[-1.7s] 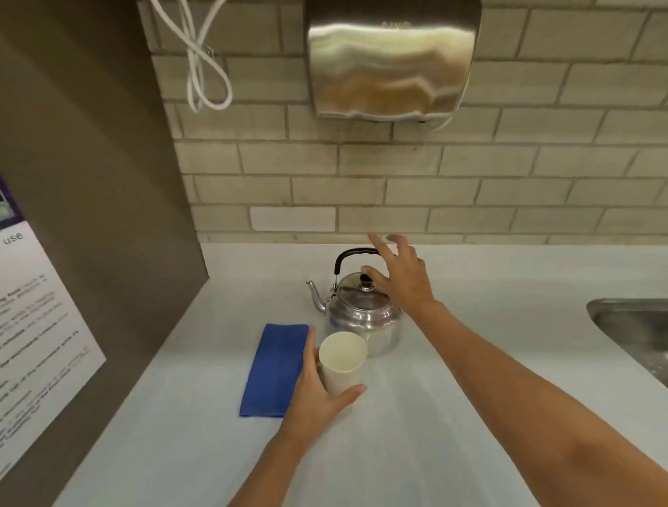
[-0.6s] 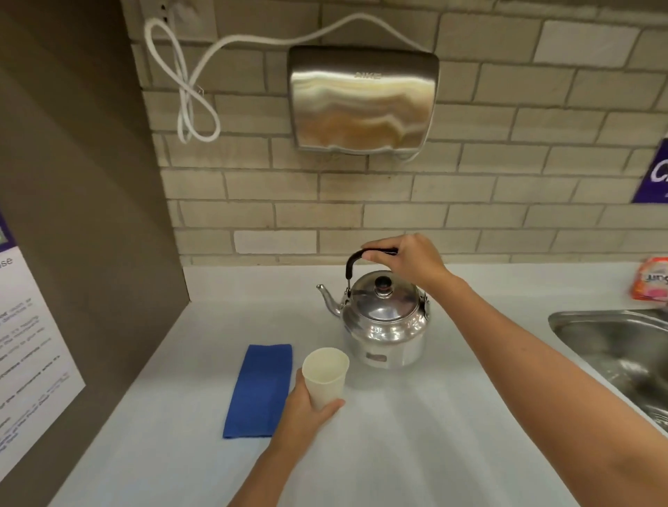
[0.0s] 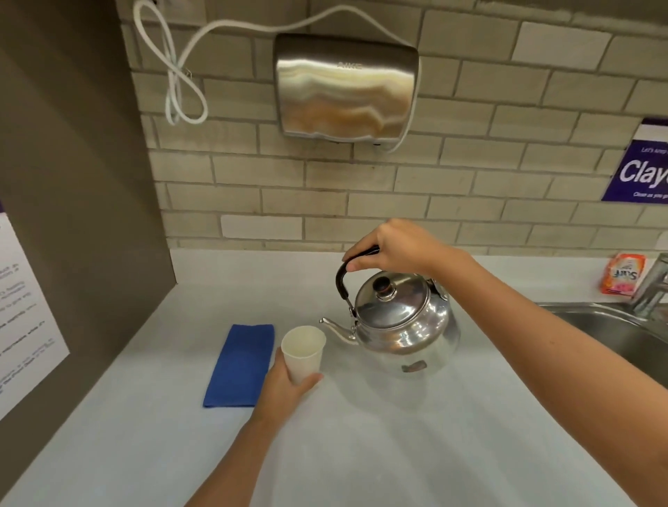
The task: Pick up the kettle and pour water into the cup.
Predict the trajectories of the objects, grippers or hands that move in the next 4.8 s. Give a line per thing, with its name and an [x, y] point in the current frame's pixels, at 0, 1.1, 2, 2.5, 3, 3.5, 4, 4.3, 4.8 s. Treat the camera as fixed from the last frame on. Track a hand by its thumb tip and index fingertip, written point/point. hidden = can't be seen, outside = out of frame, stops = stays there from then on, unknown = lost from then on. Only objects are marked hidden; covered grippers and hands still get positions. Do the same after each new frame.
silver kettle with black handle: [402, 322] [402, 313] stops
right hand: [346, 265]/[341, 258] [326, 277]/[324, 269] [326, 275]/[323, 266] [326, 276]/[322, 268] [325, 274]/[322, 265] [325, 273]/[322, 264] [322, 274]/[319, 265] [319, 275]/[316, 265] [324, 276]/[321, 267]

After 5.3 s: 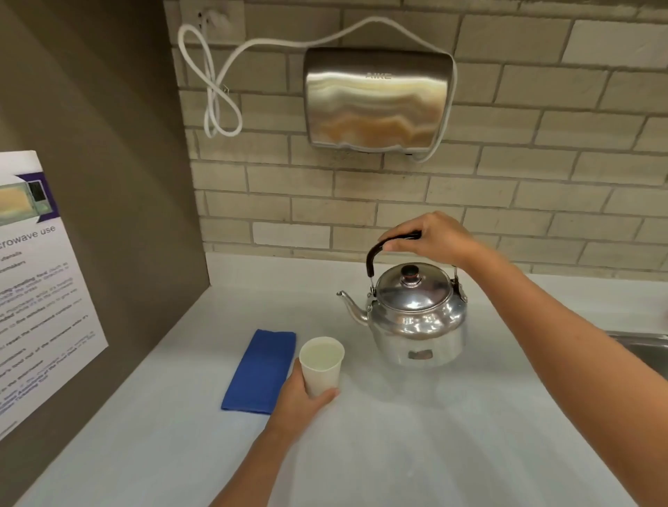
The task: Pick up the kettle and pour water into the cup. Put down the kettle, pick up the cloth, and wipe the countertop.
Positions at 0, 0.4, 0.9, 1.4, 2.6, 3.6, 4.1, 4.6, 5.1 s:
silver kettle with black handle: [416, 316] [367, 314] [353, 322] stops
folded blue cloth: [260, 371] [260, 371] [260, 371] [261, 370] [275, 490] [439, 401] [424, 365] [432, 383] [404, 425]
left hand: [341, 390]/[316, 357] [341, 389]/[319, 356] [340, 390]/[319, 356] [269, 368]/[274, 339] [291, 466]/[279, 426] [459, 388]/[444, 361] [441, 350]/[431, 331] [449, 368]/[439, 347] [423, 402]/[405, 373]
right hand: [381, 245]/[376, 238] [355, 253]/[356, 250] [341, 264]/[341, 261] [387, 359]/[378, 345] [424, 411]/[415, 386] [490, 378]/[482, 358] [474, 374]/[467, 355] [470, 366]/[465, 349] [432, 391]/[421, 374]

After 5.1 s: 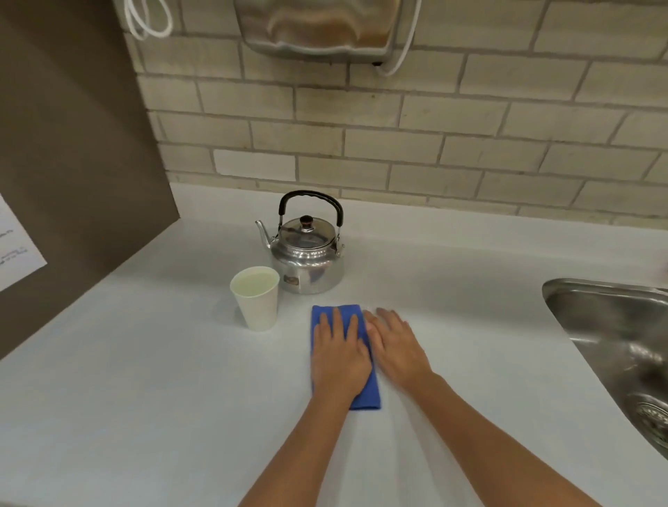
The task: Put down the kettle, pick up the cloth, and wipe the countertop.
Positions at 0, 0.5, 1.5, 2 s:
folded blue cloth: [343, 355] [166, 400] [214, 283] [210, 289]
left hand: [360, 335]/[349, 308] [182, 374]/[170, 345] [227, 272]/[226, 254] [223, 277]/[225, 258]
right hand: [371, 325]/[367, 309] [324, 325]/[322, 312] [341, 292]/[348, 282] [340, 286]/[346, 277]

